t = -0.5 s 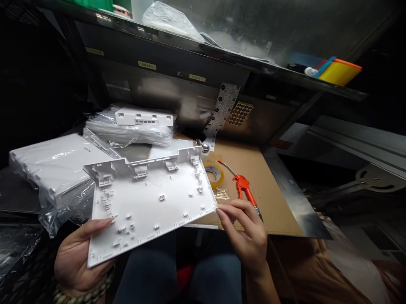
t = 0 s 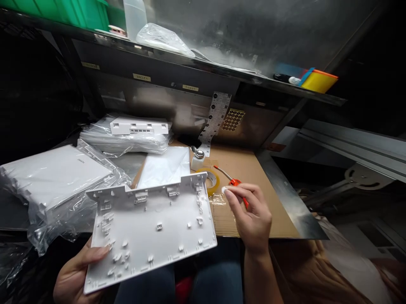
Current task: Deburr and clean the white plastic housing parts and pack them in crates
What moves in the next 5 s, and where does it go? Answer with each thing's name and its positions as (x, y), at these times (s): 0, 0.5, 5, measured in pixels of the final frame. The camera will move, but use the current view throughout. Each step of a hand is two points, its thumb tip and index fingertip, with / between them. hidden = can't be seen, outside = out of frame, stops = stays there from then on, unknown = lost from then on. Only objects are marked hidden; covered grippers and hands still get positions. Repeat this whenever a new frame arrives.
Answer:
white plastic housing: (152, 230) (170, 237) (207, 238)
small white wipe: (224, 191) (224, 188) (205, 182)
left hand: (111, 257)/(104, 211) (132, 260)/(136, 216) (170, 203)/(175, 200)

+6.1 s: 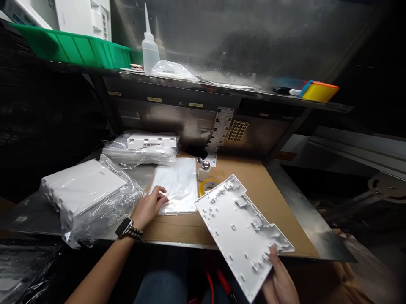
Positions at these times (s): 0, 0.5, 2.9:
white plastic housing: (242, 234) (168, 236) (234, 221)
clear plastic bag: (176, 186) (177, 175) (171, 185)
left hand: (167, 197)/(166, 193) (185, 181)/(180, 183) (193, 184)/(201, 181)
right hand: (272, 244)/(261, 237) (209, 205)/(200, 203) (250, 238)/(257, 231)

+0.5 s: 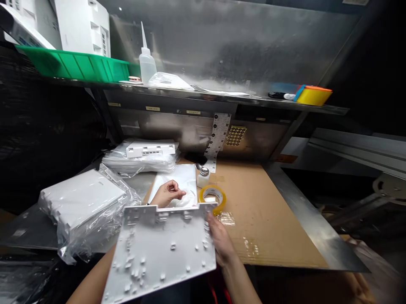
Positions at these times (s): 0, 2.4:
white plastic housing: (166, 249) (235, 230)
clear plastic bag: (176, 183) (169, 194)
left hand: (184, 189)/(179, 191) (193, 192)/(200, 189)
right hand: (208, 214)/(200, 212) (252, 249)/(260, 241)

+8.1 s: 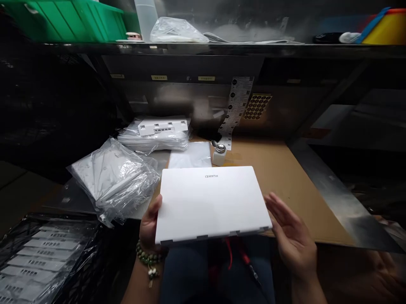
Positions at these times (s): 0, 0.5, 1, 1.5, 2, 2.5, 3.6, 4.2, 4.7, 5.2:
white plastic housing: (213, 203) (207, 205) (206, 208) (209, 206) (220, 206) (163, 205) (173, 200) (174, 175) (176, 174) (175, 185)
small white wipe: (230, 177) (230, 177) (230, 177) (230, 177) (230, 177) (228, 177) (222, 147) (221, 147) (207, 171) (174, 223)
left hand: (162, 194)/(181, 188) (143, 194)/(172, 190) (156, 189)/(176, 186) (184, 209)/(188, 205) (175, 211)/(191, 208) (132, 201)/(145, 176) (148, 203)/(154, 186) (156, 175)/(163, 163) (166, 183)/(171, 159) unknown
right hand: (273, 225)/(275, 208) (263, 237)/(256, 223) (267, 234)/(260, 218) (264, 213)/(257, 199) (262, 216)/(256, 209) (231, 180)/(225, 177) (224, 145)/(222, 146) (222, 145)/(221, 148) (173, 217)/(164, 211) (180, 221)/(171, 219)

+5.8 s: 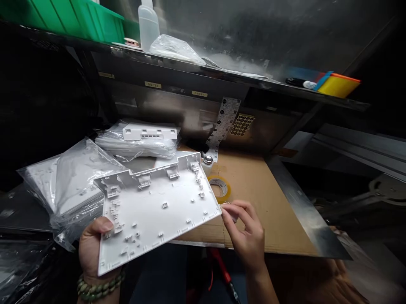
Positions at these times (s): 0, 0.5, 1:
white plastic housing: (159, 209) (158, 214) (164, 238)
small white wipe: (223, 209) (221, 213) (220, 185)
left hand: (110, 221)/(122, 187) (117, 224)/(118, 189) (119, 257)/(117, 238)
right hand: (224, 213)/(219, 209) (225, 219)/(221, 213) (225, 189)/(221, 185)

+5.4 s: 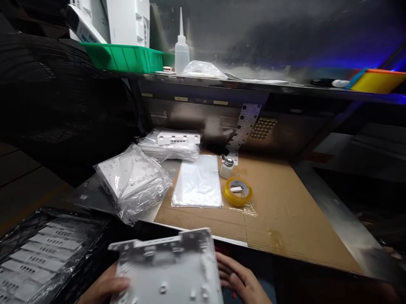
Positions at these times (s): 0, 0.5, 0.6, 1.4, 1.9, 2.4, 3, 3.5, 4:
white plastic housing: (170, 274) (273, 230) (277, 229) (279, 231) (228, 241) (214, 249) (185, 232) (190, 239) (187, 243)
left hand: (128, 274)/(142, 258) (199, 204)/(197, 198) (196, 203)/(196, 200) (193, 190)/(186, 185) (195, 190)/(192, 186) (194, 191)/(196, 192) (208, 201)/(207, 204) (210, 207)/(210, 201) (211, 207)/(203, 199)
right hand: (230, 274)/(211, 257) (313, 245)/(297, 234) (320, 248)/(303, 235) (310, 247)/(299, 238) (263, 234)/(251, 228) (250, 231)/(238, 229) (222, 211)/(209, 210) (224, 212)/(212, 213) (222, 216)/(210, 212)

